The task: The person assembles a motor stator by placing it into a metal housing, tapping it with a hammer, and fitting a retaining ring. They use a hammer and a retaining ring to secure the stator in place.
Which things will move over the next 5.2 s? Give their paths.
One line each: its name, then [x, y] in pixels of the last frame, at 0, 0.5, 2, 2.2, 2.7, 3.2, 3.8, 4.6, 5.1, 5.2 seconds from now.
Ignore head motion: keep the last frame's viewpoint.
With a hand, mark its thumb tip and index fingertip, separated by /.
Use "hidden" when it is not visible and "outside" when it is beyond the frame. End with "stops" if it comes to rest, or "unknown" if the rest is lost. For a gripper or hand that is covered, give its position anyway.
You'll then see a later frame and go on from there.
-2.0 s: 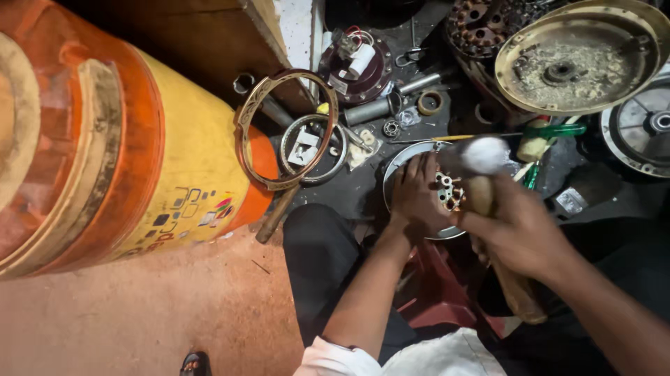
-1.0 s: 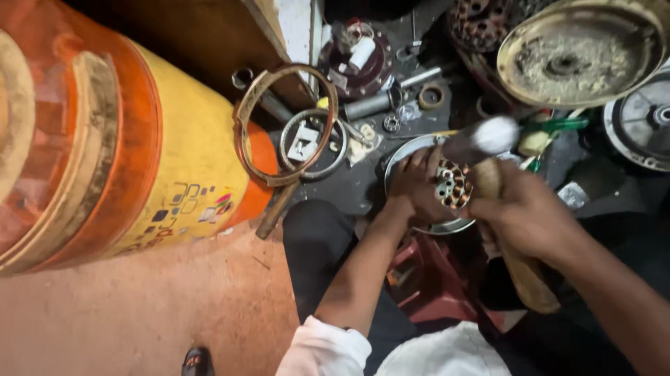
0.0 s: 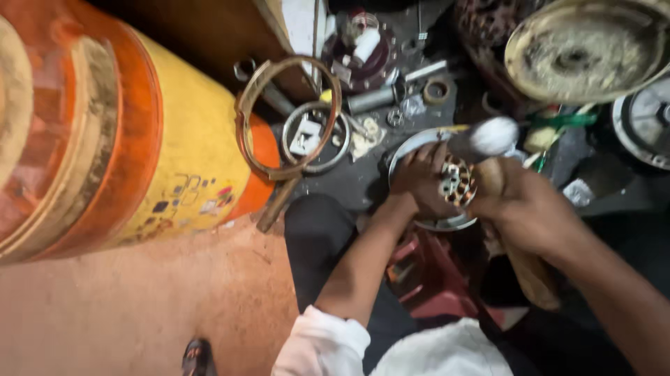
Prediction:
steel-headed hammer with thick wooden handle: [496, 204] [496, 223] [499, 219] [557, 225] outside [653, 192] [648, 171] stops
copper-wound stator in round metal housing: [448, 182] [446, 186] [447, 184] [452, 182] [472, 177] [472, 177] [457, 181] [445, 180] stops
left hand: [464, 213]/[444, 139] [465, 211]/[458, 159] [464, 212]/[448, 142] [466, 216]/[449, 139] [518, 254]/[480, 213] [507, 269]/[487, 260] [420, 209]/[414, 205] [418, 210]/[413, 203] [429, 220]/[410, 180] [428, 220]/[408, 178]
right hand: [475, 210]/[477, 187] [466, 219]/[468, 195] [473, 224]/[475, 208] [517, 229]/[519, 213] [639, 191]/[635, 180] [600, 203]/[641, 179] [477, 201]/[479, 157] [454, 192]/[471, 142] [502, 178]/[495, 161] [503, 178]/[496, 159]

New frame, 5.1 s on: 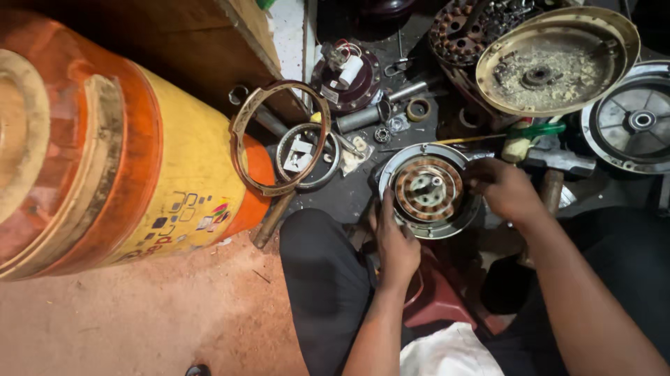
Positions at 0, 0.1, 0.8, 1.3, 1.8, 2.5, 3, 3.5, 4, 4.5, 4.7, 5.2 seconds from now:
large notched copper and cream ring: [280, 138] [280, 138] [280, 138] [283, 136] [283, 134] [313, 141] [435, 184] [500, 130] [580, 66] [555, 62] stops
small steel retaining ring: [308, 157] [308, 157] [308, 157] [308, 157] [308, 157] [308, 157] [308, 157] [308, 157] [308, 157] [307, 155] [309, 154] [399, 175]
left hand: [407, 225]/[387, 188] [407, 225]/[385, 187] [387, 209]/[358, 185] [286, 166]/[290, 183] [278, 176]/[277, 190] [279, 174]/[272, 171] [378, 169]/[363, 139] [369, 173]/[369, 161] [346, 164]/[345, 169] [321, 159]/[332, 164] [320, 161]/[333, 163] [381, 200]/[383, 200]
right hand: [473, 184]/[466, 170] [474, 184]/[467, 167] [483, 175]/[481, 153] [489, 159]/[496, 143] [477, 159]/[479, 141] [477, 155]/[483, 139] [507, 141]/[488, 127] [603, 101]/[589, 82] [662, 100]/[666, 82] [615, 125]/[606, 121] [583, 134]/[569, 132] [497, 156]/[487, 149]

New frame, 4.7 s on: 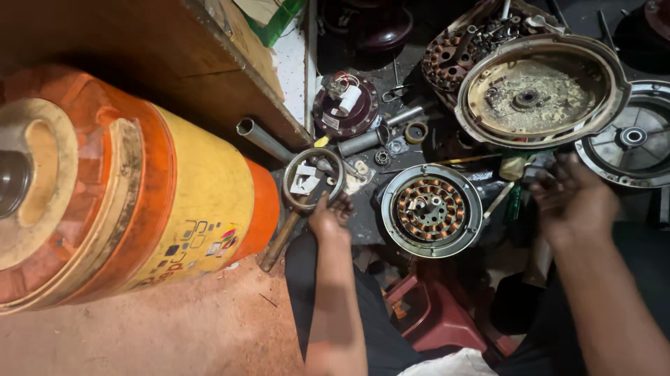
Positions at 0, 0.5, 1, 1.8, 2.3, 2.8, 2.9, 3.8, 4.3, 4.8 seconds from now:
small steel retaining ring: [314, 180] [405, 199] [410, 193] [434, 206] [432, 207] [434, 204] stops
left hand: [326, 189]/[338, 190] [386, 227]/[388, 226] [389, 224]/[392, 220] [404, 207]/[395, 196] [403, 205]/[396, 207] [402, 204]/[397, 203] [402, 205]/[398, 205] [399, 207]/[389, 203] [400, 204]/[393, 198] [400, 209]/[392, 196]
right hand: [576, 158]/[563, 156] [495, 181]/[485, 175] [480, 189]/[466, 170] [464, 196]/[472, 187] [461, 197]/[470, 187] [463, 194]/[468, 185] [463, 193]/[467, 185] [467, 201]/[474, 187] [447, 200]/[451, 169] [427, 204]/[441, 183]

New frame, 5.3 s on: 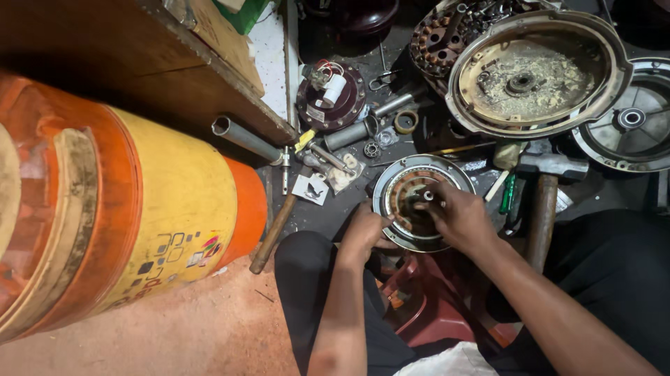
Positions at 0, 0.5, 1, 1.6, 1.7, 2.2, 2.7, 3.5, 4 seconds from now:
large notched copper and cream ring: [540, 74] [540, 74] [540, 74] [540, 74] [540, 74] [540, 74] [539, 79] [425, 200] [426, 202]
left hand: [392, 215]/[387, 201] [391, 217]/[386, 202] [387, 209]/[371, 196] [422, 244]/[385, 175] [420, 243]/[385, 177] [392, 237]/[361, 196] [374, 211]/[362, 197] [365, 217]/[359, 211] [370, 217]/[363, 204]
right hand: [423, 206]/[426, 185] [426, 211]/[418, 182] [462, 198]/[471, 166] [460, 194]/[460, 193] [458, 193]/[457, 190] [558, 145]/[574, 146] [580, 123]/[615, 116] [477, 220]/[477, 204] [481, 203]/[490, 175]

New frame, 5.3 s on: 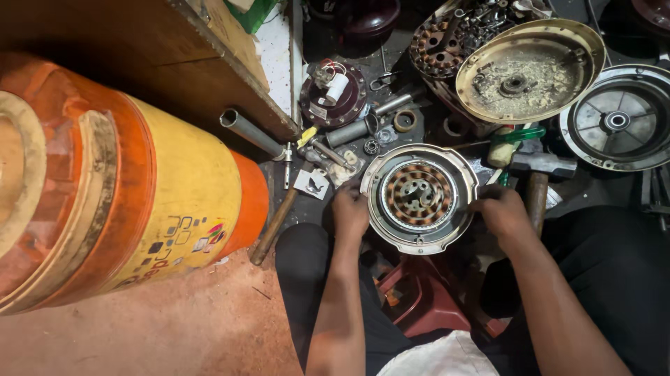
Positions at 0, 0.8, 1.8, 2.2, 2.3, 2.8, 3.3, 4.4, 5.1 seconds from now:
left hand: [366, 190]/[360, 185] [373, 189]/[363, 183] [377, 175]/[371, 170] [376, 174]/[369, 173] [376, 175]/[371, 172] [369, 185]/[363, 178] [369, 187]/[363, 180] [370, 178]/[364, 172] [370, 190]/[360, 174]
right hand: [472, 206]/[472, 195] [464, 206]/[467, 198] [464, 180]/[465, 175] [461, 179]/[463, 176] [462, 180]/[465, 175] [464, 189]/[466, 185] [464, 188]/[467, 183] [456, 176]/[460, 170] [455, 180]/[459, 171]

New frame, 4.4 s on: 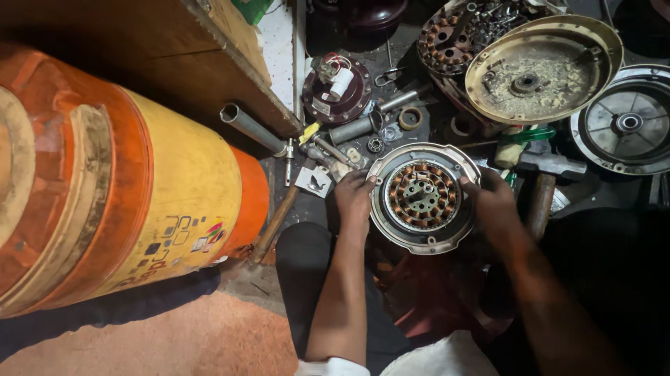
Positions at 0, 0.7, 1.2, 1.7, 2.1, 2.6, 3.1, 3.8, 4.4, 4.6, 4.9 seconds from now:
left hand: [375, 179]/[369, 172] [375, 191]/[364, 175] [375, 199]/[363, 186] [380, 219]/[366, 182] [381, 212]/[370, 174] [384, 211]/[373, 173] [387, 221]/[382, 202] [389, 219]/[384, 204] [394, 217]/[381, 201] stops
right hand: [466, 179]/[469, 172] [465, 182]/[469, 174] [463, 187]/[467, 176] [405, 234]/[428, 165] [410, 232]/[429, 165] [414, 232]/[429, 166] [425, 230]/[430, 169] [431, 227]/[431, 170] [424, 229]/[432, 168] stops

